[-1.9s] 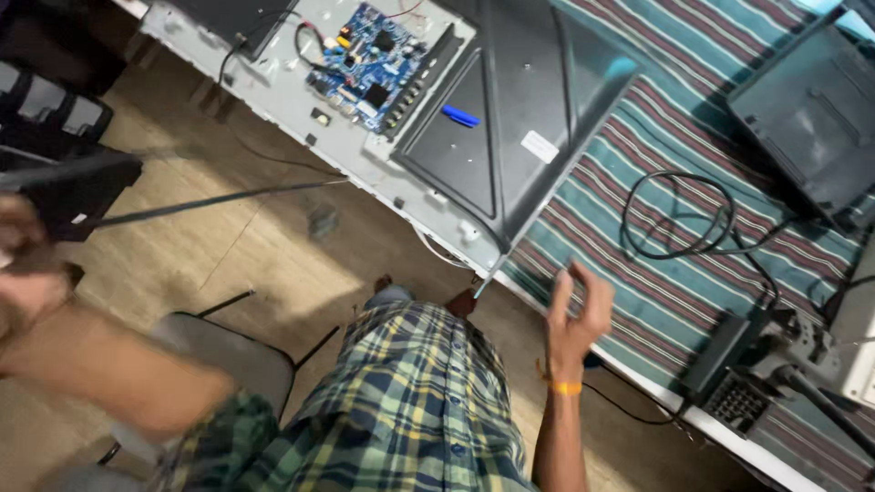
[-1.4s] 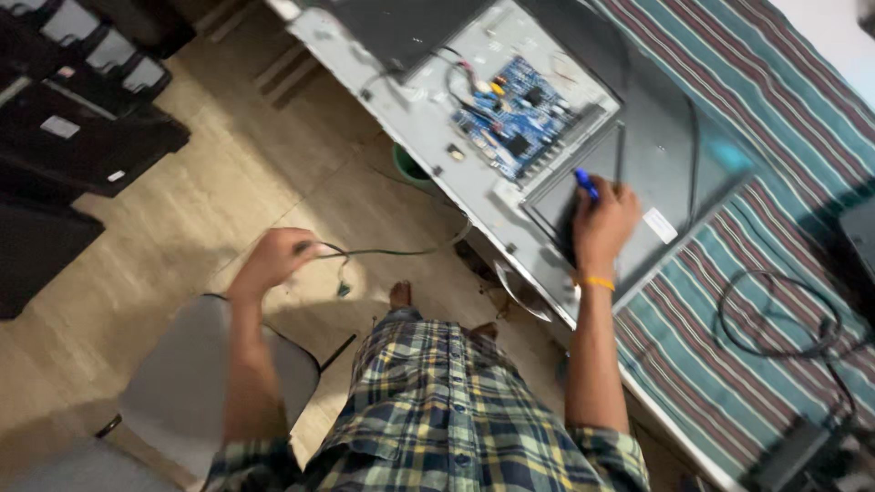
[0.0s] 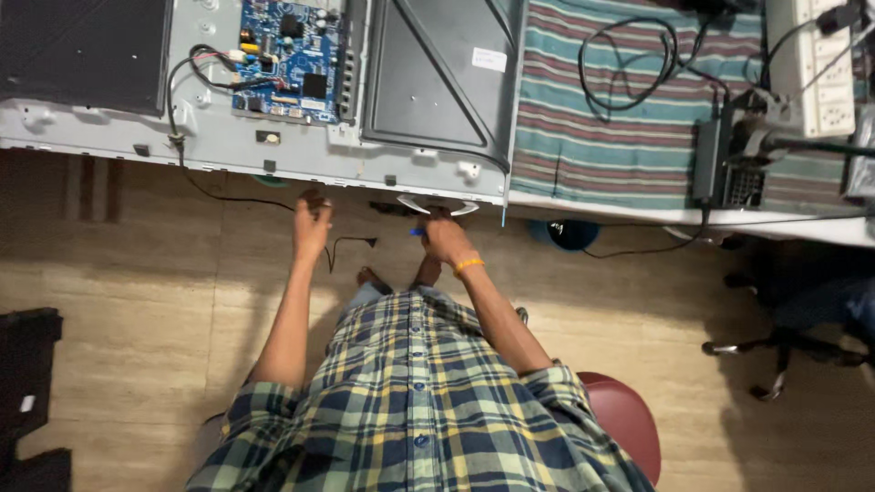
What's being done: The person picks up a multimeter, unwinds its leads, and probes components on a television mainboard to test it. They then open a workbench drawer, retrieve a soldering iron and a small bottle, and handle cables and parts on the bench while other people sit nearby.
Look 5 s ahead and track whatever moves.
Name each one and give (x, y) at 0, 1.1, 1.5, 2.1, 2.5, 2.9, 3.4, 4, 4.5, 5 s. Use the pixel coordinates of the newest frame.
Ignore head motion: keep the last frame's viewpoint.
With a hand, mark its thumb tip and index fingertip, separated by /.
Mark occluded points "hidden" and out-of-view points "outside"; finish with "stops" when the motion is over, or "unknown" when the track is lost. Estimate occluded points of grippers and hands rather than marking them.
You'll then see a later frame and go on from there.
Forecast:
small blue pen-like tool: (417, 232) (517, 280) (473, 295) (432, 294) (480, 283) (563, 238) (592, 175) (623, 105) (592, 103) hidden
wooden tool drawer with grey front: (437, 205) (432, 268) (440, 270) (424, 265) (416, 254) (419, 244) (423, 228) stops
left hand: (334, 188)/(320, 172) (349, 322)/(346, 309) (354, 324)/(350, 315) (342, 290)/(341, 284) (336, 253)/(336, 246) (351, 243)/(347, 244) (348, 239)/(341, 230) (342, 239)/(316, 224) (187, 219)/(169, 211) outside
right hand: (417, 232)/(414, 215) (519, 271)/(539, 260) (479, 287)/(495, 273) (429, 285)/(442, 273) (463, 268)/(480, 266) (575, 219)/(595, 222) (526, 141)/(543, 134) (620, 133)/(623, 127) unknown

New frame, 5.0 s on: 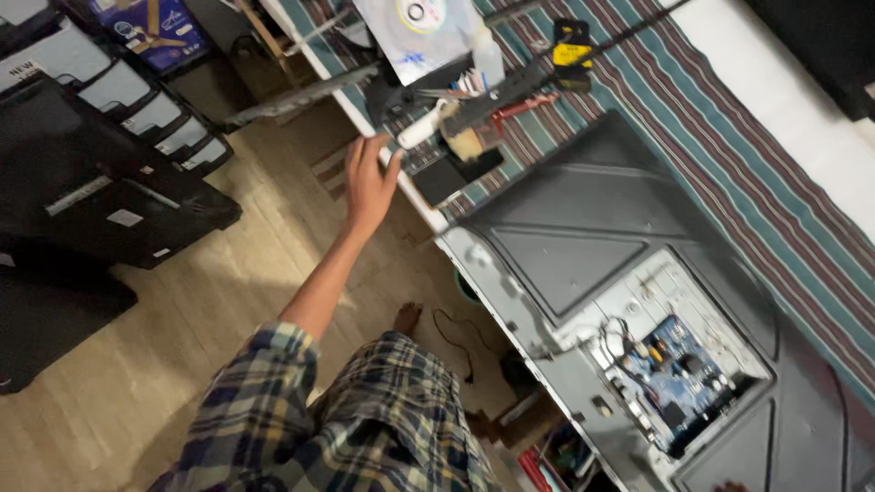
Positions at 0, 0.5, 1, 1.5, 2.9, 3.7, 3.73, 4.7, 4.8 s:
wooden tool drawer with grey front: (547, 458) (547, 458) (547, 458) (547, 458) (547, 458) (547, 458) (547, 458) (547, 458) outside
small translucent squeeze bottle: (487, 57) (487, 57) (487, 57) (568, 58) (528, 161) (523, 282) (523, 303) outside outside
grey box with disc in white sleeve: (421, 30) (421, 30) (433, 23) outside hidden hidden hidden hidden hidden
thin dark tweezers: hidden hidden hidden hidden hidden (478, 179) (471, 183) outside outside
left hand: (400, 155)/(388, 139) (427, 103)/(410, 56) (428, 115)/(419, 70) (414, 52)/(408, 24) (468, 123)/(466, 122) (465, 170)/(480, 190) (466, 178)/(480, 194) outside outside

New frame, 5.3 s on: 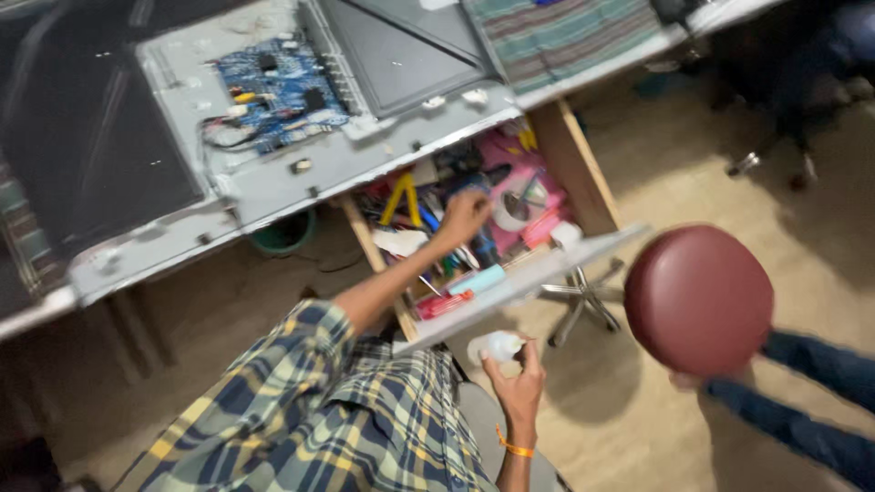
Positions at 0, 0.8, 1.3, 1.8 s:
small translucent squeeze bottle: (495, 348) (212, 257) outside outside
left hand: (496, 203)/(491, 200) (229, 267)/(181, 244) outside outside
right hand: (483, 350)/(504, 333) (246, 265)/(236, 230) outside outside

